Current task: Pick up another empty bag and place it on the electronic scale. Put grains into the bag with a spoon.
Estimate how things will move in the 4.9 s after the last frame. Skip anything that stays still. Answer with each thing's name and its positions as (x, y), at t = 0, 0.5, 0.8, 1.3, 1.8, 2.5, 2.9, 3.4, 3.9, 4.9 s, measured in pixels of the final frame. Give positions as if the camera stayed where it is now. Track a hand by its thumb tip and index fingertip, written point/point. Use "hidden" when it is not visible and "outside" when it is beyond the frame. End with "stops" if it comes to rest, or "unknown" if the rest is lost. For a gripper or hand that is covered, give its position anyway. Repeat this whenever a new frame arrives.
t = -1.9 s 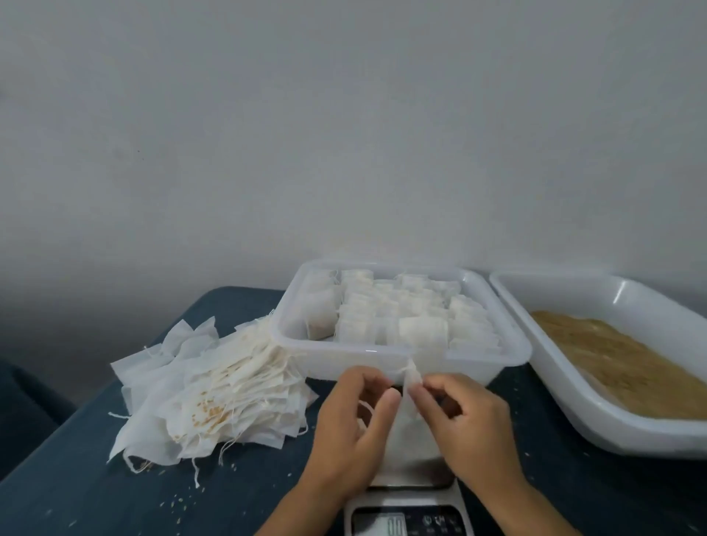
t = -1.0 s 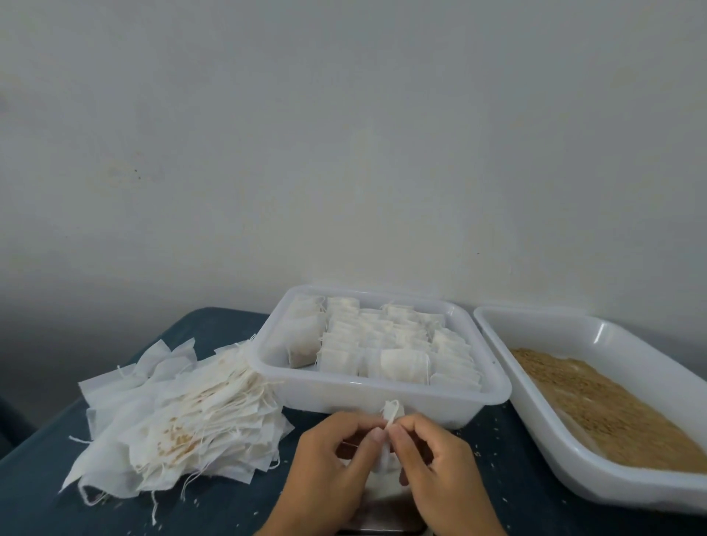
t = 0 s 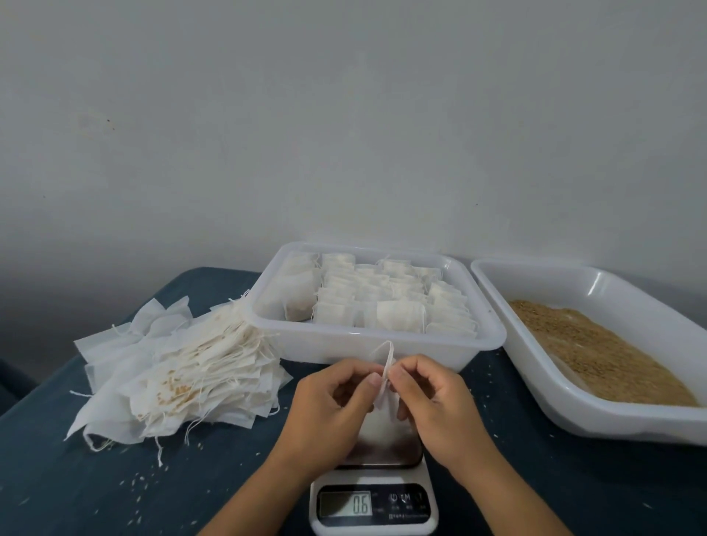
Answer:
white drawstring filter bag: (387, 381) (373, 378) (365, 378) (377, 381) (393, 382) (447, 384) (448, 379) (445, 387) (448, 393) (420, 363)
clear plastic scoop: (566, 370) (566, 370) (566, 370) (566, 370) (566, 370) (565, 361) (564, 357) (578, 338) (585, 347) (550, 281)
left hand: (377, 377)/(388, 372) (354, 367)/(360, 364) (346, 365)/(350, 362) (371, 372)/(378, 364) (410, 407)/(428, 376) (463, 432)/(467, 405) (478, 417)/(467, 387) (476, 421)/(466, 393) (475, 425)/(475, 400) (449, 383)/(439, 363)
right hand: (391, 367)/(382, 381) (388, 378)/(393, 394) (381, 385)/(388, 378) (380, 402)/(371, 393) (414, 380)/(421, 396) (471, 350)/(454, 365) (569, 377)/(585, 383) (606, 345)/(625, 346) (605, 349)/(631, 352) (572, 308)/(584, 322)

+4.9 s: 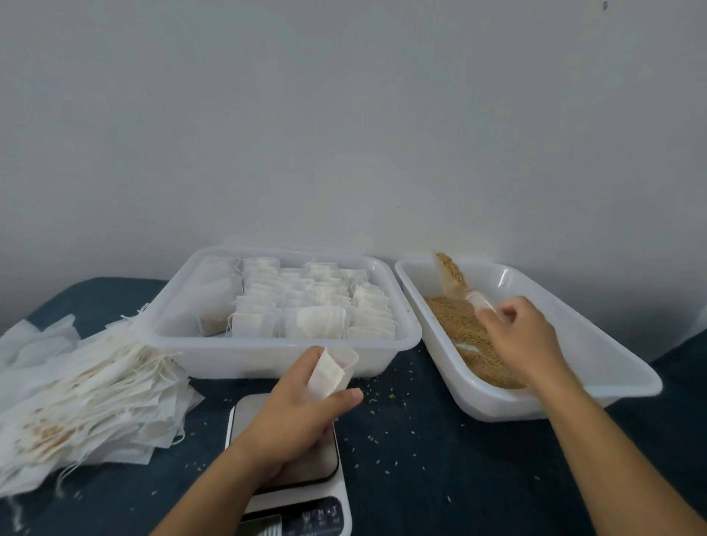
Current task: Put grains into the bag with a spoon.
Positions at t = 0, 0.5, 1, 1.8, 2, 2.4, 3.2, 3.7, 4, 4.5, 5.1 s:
white drawstring filter bag: (331, 374) (312, 365) (325, 378) (325, 377) (323, 377) (322, 374) (299, 355) (305, 390) (320, 388) (321, 370) (304, 392)
clear plastic scoop: (456, 282) (393, 348) (385, 357) (386, 353) (388, 352) (390, 353) (313, 291) (293, 288) (303, 279) (333, 280) (305, 299)
left hand: (359, 391)/(351, 371) (336, 375)/(321, 359) (345, 391)/(326, 370) (345, 392)/(329, 369) (345, 391)/(329, 369) (342, 387)/(328, 367) (321, 379)/(331, 358) (328, 398)/(348, 371) (306, 369)/(315, 380) (310, 398)/(311, 371) (309, 386)/(315, 386)
right hand: (476, 306)/(487, 318) (449, 363)/(436, 342) (441, 359)/(422, 337) (442, 354)/(432, 339) (446, 356)/(436, 340) (450, 358)/(436, 339) (340, 355)/(350, 344) (317, 358)/(334, 355) (320, 355)/(339, 355) (331, 355)/(349, 352) (322, 370)/(341, 367)

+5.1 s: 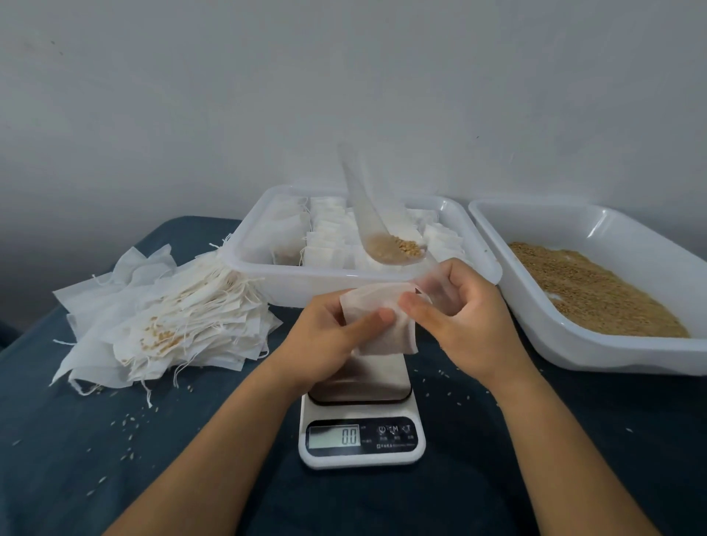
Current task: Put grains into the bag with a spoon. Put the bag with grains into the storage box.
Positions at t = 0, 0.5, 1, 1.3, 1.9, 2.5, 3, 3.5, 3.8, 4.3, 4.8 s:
white drawstring filter bag: (380, 318) (377, 309) (376, 325) (368, 335) (365, 346) (362, 345) (362, 345) (363, 346) (366, 347) (355, 326) (282, 224)
clear plastic scoop: (383, 224) (383, 228) (378, 234) (364, 245) (360, 255) (414, 224) (412, 226) (411, 226) (418, 224) (427, 221) (425, 221)
left hand: (386, 313)/(390, 315) (369, 287)/(373, 310) (371, 308)/(380, 306) (356, 324)/(368, 315) (351, 327)/(354, 325) (309, 275)/(307, 294) (313, 284)/(309, 306) (356, 314)/(345, 317) (369, 311)/(358, 310) (358, 279)/(358, 285) (279, 193)/(287, 199)
right hand: (403, 294)/(421, 295) (398, 298)/(419, 299) (392, 307)/(413, 306) (385, 316)/(406, 315) (378, 321)/(400, 317) (421, 284)/(435, 291) (418, 288)/(433, 294) (419, 289)/(431, 297) (422, 287)/(435, 291) (429, 283)/(443, 292) (429, 283)/(444, 289)

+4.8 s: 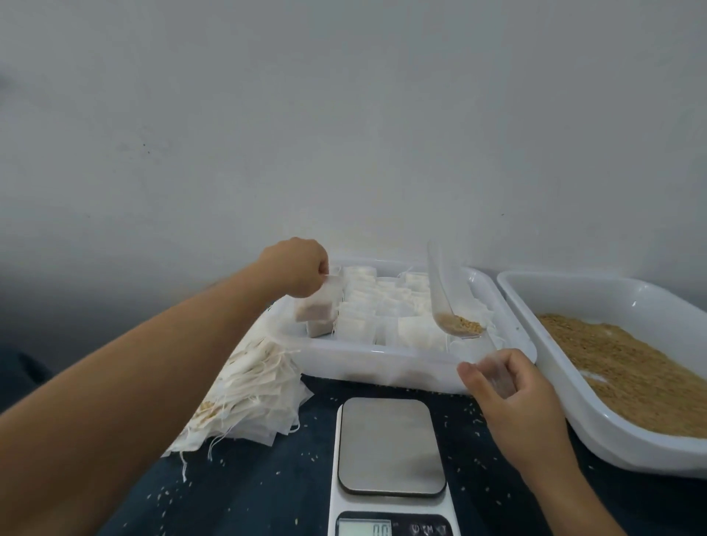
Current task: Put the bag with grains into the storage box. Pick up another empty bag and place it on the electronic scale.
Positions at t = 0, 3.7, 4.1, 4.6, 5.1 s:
clear plastic scoop: (455, 304) hidden (596, 388) stops
white drawstring filter bag: hidden (339, 384) (377, 393) (392, 391) (405, 395)
white drawstring filter bag: hidden (312, 404) (349, 406) (343, 405) (219, 362)
left hand: (317, 271)/(323, 276) (342, 382)/(358, 379) (344, 380)/(365, 395) (332, 379)/(340, 413) (196, 363)/(185, 339)
right hand: (461, 367)/(477, 374) (352, 363)/(345, 350) (395, 373)/(392, 365) (415, 367)/(414, 355) (427, 368)/(427, 358)

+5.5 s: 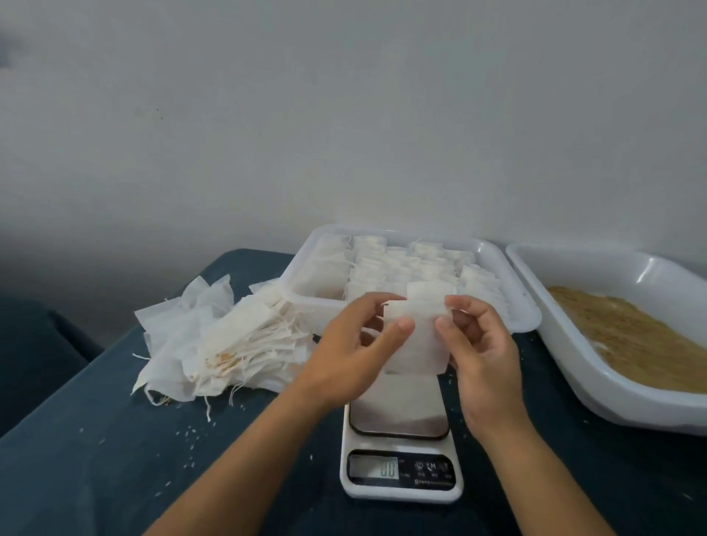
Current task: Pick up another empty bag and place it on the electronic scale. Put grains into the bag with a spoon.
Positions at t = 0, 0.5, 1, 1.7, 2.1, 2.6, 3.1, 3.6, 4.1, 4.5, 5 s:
clear plastic scoop: (599, 347) (599, 347) (599, 347) (599, 347) (599, 347) (599, 347) (595, 343) (592, 340) (581, 326) (614, 322) (573, 314)
white drawstring filter bag: (416, 336) (409, 329) (406, 333) (403, 364) (394, 376) (430, 370) (414, 348) (418, 351) stops
left hand: (410, 321)/(409, 305) (407, 324)/(407, 332) (399, 341)/(398, 342) (425, 372)/(443, 363) (414, 397)/(434, 377) (452, 409)/(462, 393) (440, 373)/(424, 354) (443, 376)/(429, 358) (444, 374)/(432, 353) stops
right hand: (441, 319)/(443, 302) (440, 321)/(450, 297) (420, 339)/(415, 331) (437, 353)/(436, 354) (408, 377)/(414, 399) (432, 362)/(451, 388) (597, 270)/(601, 259) (611, 355)/(631, 370) (602, 340)/(610, 354) (640, 332)/(647, 341) (571, 309)/(585, 327)

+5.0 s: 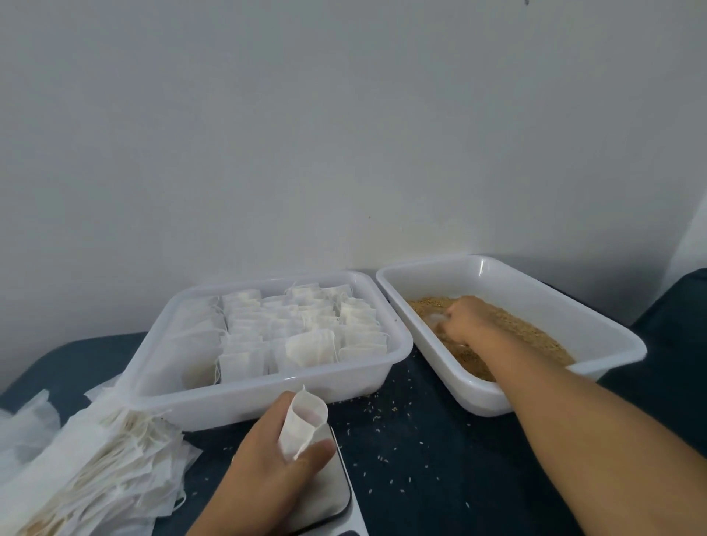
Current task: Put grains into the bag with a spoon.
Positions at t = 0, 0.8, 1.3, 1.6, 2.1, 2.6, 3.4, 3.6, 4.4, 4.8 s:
clear plastic scoop: (440, 323) (333, 284) (299, 380) (304, 400) (300, 415) (303, 413) (303, 406) (302, 406) (291, 399) (270, 375)
white drawstring filter bag: (303, 424) (254, 402) (225, 422) (245, 434) (253, 443) (254, 442) (251, 440) (251, 441) (243, 430) (212, 415)
left hand: (329, 443)/(316, 419) (287, 417)/(275, 404) (253, 436)/(245, 413) (270, 449)/(256, 432) (280, 456)/(264, 433) (279, 455)/(265, 435) (277, 452)/(262, 435) (278, 450)/(262, 434) (269, 440)/(256, 426) (245, 418)/(244, 391)
right hand: (437, 319)/(451, 332) (382, 299)/(381, 288) (368, 367)/(351, 341) (360, 381)/(345, 354) (361, 398)/(341, 366) (363, 399)/(344, 361) (358, 396)/(346, 356) (356, 400)/(345, 359) (356, 382)/(347, 347) (353, 360)/(337, 340)

